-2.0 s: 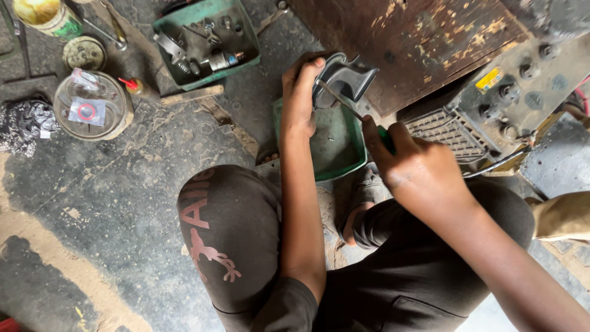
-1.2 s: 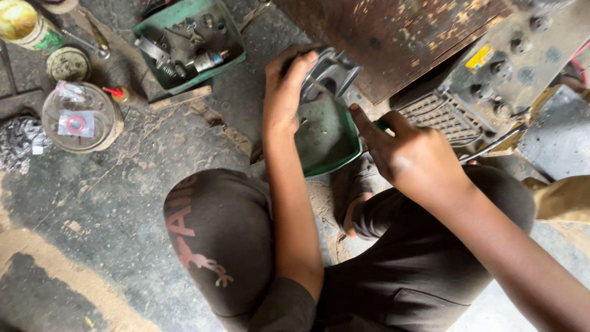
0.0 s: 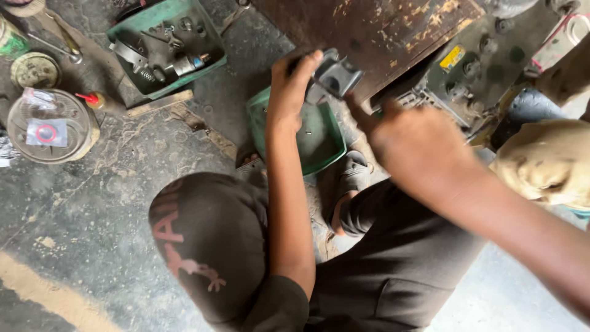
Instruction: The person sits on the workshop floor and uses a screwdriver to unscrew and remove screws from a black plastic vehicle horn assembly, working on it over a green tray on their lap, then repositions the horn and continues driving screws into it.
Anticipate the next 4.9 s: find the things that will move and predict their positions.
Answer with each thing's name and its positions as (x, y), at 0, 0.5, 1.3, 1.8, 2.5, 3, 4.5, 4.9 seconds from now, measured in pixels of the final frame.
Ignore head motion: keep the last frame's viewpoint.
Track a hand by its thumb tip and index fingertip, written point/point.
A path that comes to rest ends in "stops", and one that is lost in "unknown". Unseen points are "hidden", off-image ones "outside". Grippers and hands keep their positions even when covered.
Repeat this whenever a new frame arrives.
black plastic vehicle horn: (330, 77) (343, 61) (321, 104) (314, 139) (325, 142) (337, 137) (342, 160) (339, 160)
green-handled screwdriver: (367, 109) (397, 91) (328, 42) (309, 86) (377, 121) (402, 160) (423, 211) (410, 207)
left hand: (317, 56)/(321, 58) (309, 43)/(329, 38) (306, 100)/(293, 71) (321, 142)/(282, 86) (331, 128)/(305, 119) (328, 111)/(317, 99) (335, 123)/(332, 120) (333, 123)/(329, 123)
right hand: (397, 135)/(381, 118) (416, 113)/(415, 87) (340, 38)/(343, 40) (318, 82)/(320, 81) (441, 120)/(437, 110) (475, 151)/(467, 145) (474, 137)/(449, 141) (515, 188)/(479, 167)

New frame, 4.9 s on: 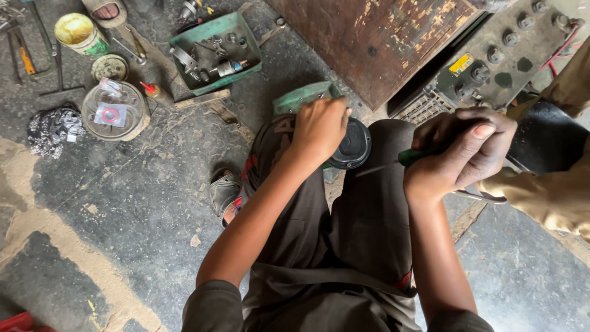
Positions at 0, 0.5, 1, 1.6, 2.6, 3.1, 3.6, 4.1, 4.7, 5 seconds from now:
black plastic vehicle horn: (350, 143) (355, 145) (356, 145) (356, 143) (362, 142) (359, 142) (358, 149) (362, 150) (357, 138) (356, 144)
green-handled screwdriver: (404, 160) (392, 156) (386, 154) (379, 156) (381, 166) (378, 155) (385, 161) (402, 162) (401, 157) (393, 158)
left hand: (347, 109)/(343, 109) (353, 113)/(346, 116) (354, 111)/(347, 116) (354, 111)/(348, 116) (363, 105)/(356, 109) (344, 109)/(346, 113) (338, 124)/(338, 128) (350, 122)/(350, 115) (367, 102)/(358, 109) (359, 108)/(359, 112)
right hand: (488, 131)/(463, 124) (457, 147)/(452, 127) (445, 144)/(443, 123) (432, 150)/(429, 131) (429, 173)/(413, 155) (439, 145)/(420, 131) (445, 146)/(424, 140) (446, 152)/(428, 145) (446, 145)/(422, 144) (427, 148)/(406, 143)

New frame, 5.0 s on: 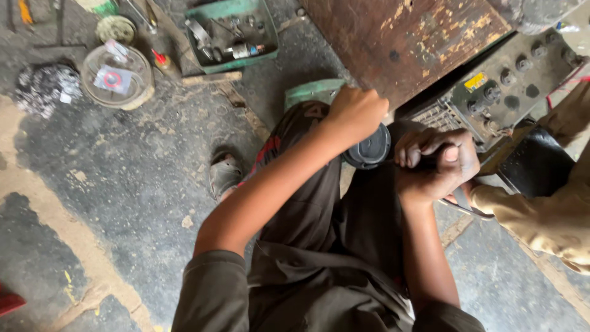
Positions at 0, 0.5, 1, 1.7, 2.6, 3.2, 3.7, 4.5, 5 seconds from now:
black plastic vehicle horn: (369, 146) (372, 154) (374, 157) (368, 157) (374, 152) (365, 152) (364, 146) (358, 151) (413, 98)
green-handled screwdriver: (419, 161) (418, 171) (419, 177) (405, 164) (429, 205) (421, 195) (415, 204) (324, 196) (310, 168)
left hand: (377, 111)/(375, 114) (383, 118)/(379, 122) (389, 115)/(385, 119) (382, 106)/(380, 114) (377, 109)/(378, 115) (387, 124)/(374, 102) (372, 209)/(378, 170) (322, 205)/(312, 200) (307, 181)/(310, 157)
right hand: (459, 155)/(432, 149) (462, 165)/(430, 160) (451, 172)/(412, 178) (420, 160)/(407, 174) (464, 215)/(426, 209) (443, 192)/(415, 202) (435, 202)/(406, 209) (352, 170)/(365, 134) (430, 109)/(413, 70)

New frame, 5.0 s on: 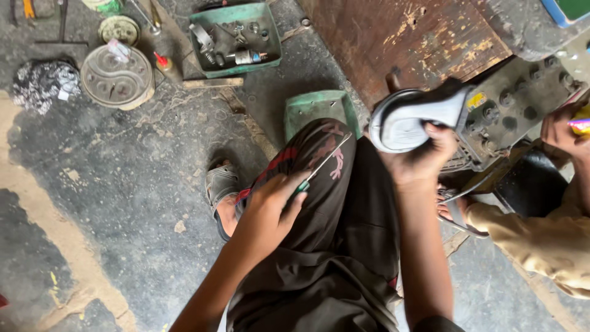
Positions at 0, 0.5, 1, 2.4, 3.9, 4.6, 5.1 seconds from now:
black plastic vehicle horn: (413, 118) (383, 124) (378, 127) (389, 118) (415, 108) (438, 88) (419, 93)
green-handled screwdriver: (307, 182) (308, 166) (306, 171) (322, 143) (350, 115) (399, 93) (372, 106)
left hand: (304, 195)/(307, 171) (301, 180)/(308, 160) (301, 182)/(307, 164) (319, 144)/(311, 135) (349, 120)/(347, 89) (351, 108)/(345, 109) (352, 121)/(349, 123)
right hand: (430, 130)/(414, 89) (394, 126)/(392, 111) (389, 128)/(386, 118) (401, 120)/(397, 99) (425, 112)/(420, 86) (453, 91)/(450, 83) (433, 93)/(436, 85)

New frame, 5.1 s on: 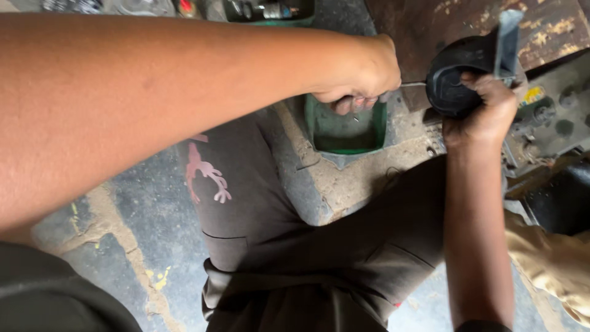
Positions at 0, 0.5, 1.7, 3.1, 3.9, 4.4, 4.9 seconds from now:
black plastic vehicle horn: (466, 76) (483, 73) (526, 83) (505, 70) (517, 72) (519, 79) (530, 83)
green-handled screwdriver: (404, 85) hidden (478, 81) hidden hidden hidden hidden
left hand: (378, 99)/(374, 101) (370, 77)/(366, 60) (388, 74)/(393, 76) (494, 90)/(500, 73) (413, 85)/(405, 66) (434, 104)/(429, 94) (441, 80)/(448, 72)
right hand: (482, 79)/(488, 69) (500, 78)/(497, 48) (555, 94)/(542, 60) (497, 89)/(492, 72) (540, 83)/(533, 63) (546, 85)/(543, 54) (562, 90)/(556, 56)

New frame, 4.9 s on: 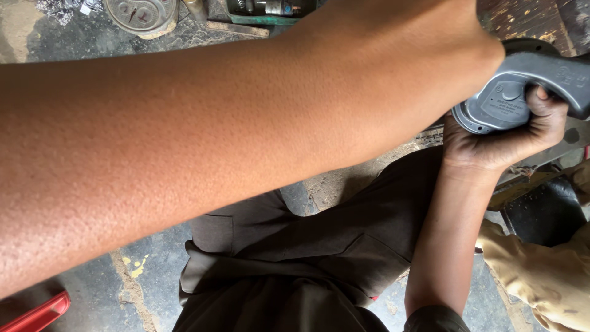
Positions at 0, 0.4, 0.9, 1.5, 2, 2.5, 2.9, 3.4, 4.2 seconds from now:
black plastic vehicle horn: (513, 87) (552, 80) (552, 63) (537, 71) (509, 85) (484, 83) (492, 80) (525, 89) (508, 105)
green-handled screwdriver: hidden hidden hidden hidden hidden (394, 96) (403, 87) (417, 73) (461, 46)
left hand: (424, 69)/(432, 61) (431, 103)/(430, 94) (455, 52)/(444, 37) (436, 110)/(448, 85) (396, 137)/(393, 124) (407, 101)/(395, 74) (401, 102)/(387, 84) (364, 100)/(401, 68) (456, 70)/(455, 50)
right hand: (542, 94)/(539, 62) (540, 97)/(530, 81) (524, 96)/(518, 84) (528, 102)/(525, 93) (523, 99)/(521, 94) (513, 84)/(510, 59) (521, 91)/(507, 64) (564, 101)/(543, 71) (502, 104)/(469, 94)

